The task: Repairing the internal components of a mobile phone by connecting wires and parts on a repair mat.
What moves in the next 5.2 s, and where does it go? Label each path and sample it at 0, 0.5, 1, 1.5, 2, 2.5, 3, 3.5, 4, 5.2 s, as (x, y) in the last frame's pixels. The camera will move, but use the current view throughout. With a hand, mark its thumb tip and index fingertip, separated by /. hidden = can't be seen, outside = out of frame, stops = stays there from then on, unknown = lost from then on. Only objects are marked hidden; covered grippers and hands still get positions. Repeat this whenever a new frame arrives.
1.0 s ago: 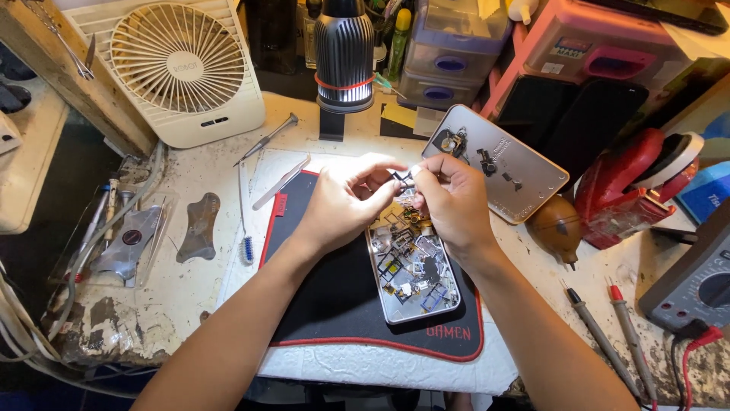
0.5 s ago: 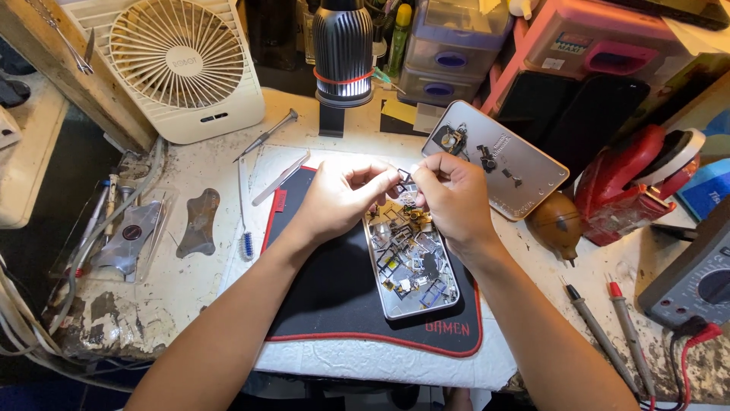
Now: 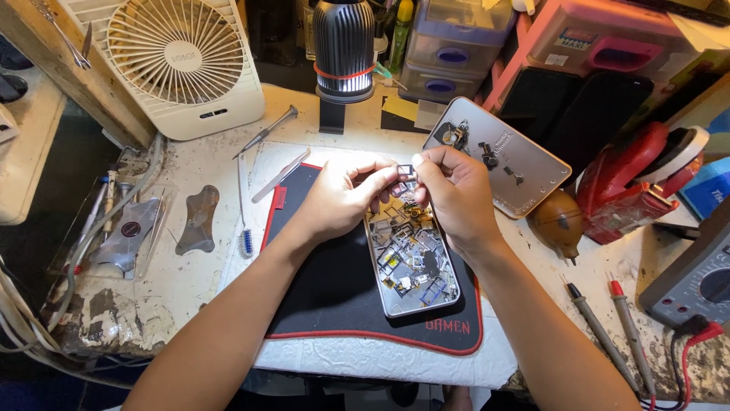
left hand: (391, 172)/(403, 182) (394, 172)/(404, 182) (390, 174)/(407, 179) (399, 181)/(408, 186) (389, 170)/(401, 151) (388, 172)/(401, 155) (388, 172)/(404, 158) (402, 188)/(411, 160) (391, 168)/(399, 175) (392, 171)/(397, 174)
right hand: (418, 162)/(413, 172) (416, 160)/(412, 174) (417, 157)/(413, 169) (415, 164)/(414, 172) (430, 151)/(426, 164) (424, 155)/(419, 166) (425, 156)/(421, 168) (426, 155)/(422, 169) (429, 150)/(422, 166) (423, 155)/(415, 165)

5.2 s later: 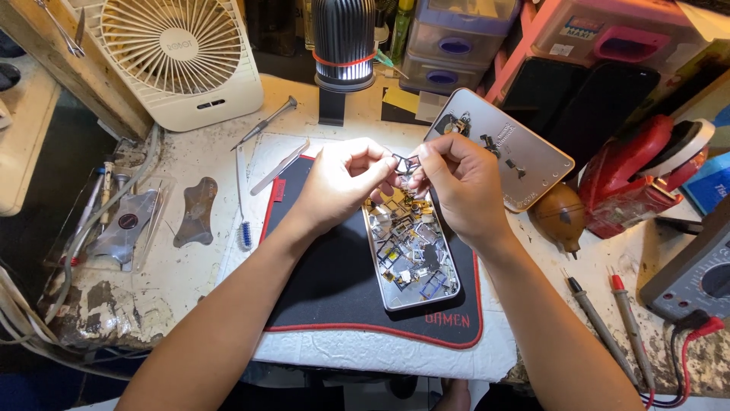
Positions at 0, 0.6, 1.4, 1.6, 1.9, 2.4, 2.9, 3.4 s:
small dark SIM card tray: (399, 164) (399, 168) (395, 173) (392, 174) (393, 174) (391, 178) stops
small dark SIM card tray: (414, 162) (405, 165) (401, 172) (400, 172) (402, 170) (397, 176) stops
left hand: (392, 163)/(397, 167) (393, 166)/(399, 156) (390, 172)/(397, 167) (386, 171)/(395, 169) (386, 174)/(394, 169) (386, 177)/(389, 175) (385, 179)/(389, 174) (383, 181)/(386, 180)
right hand: (423, 148)/(416, 158) (408, 158)/(404, 171) (402, 168)/(401, 185) (403, 168)/(402, 185) (404, 165)/(404, 181) (400, 173)/(399, 188) stops

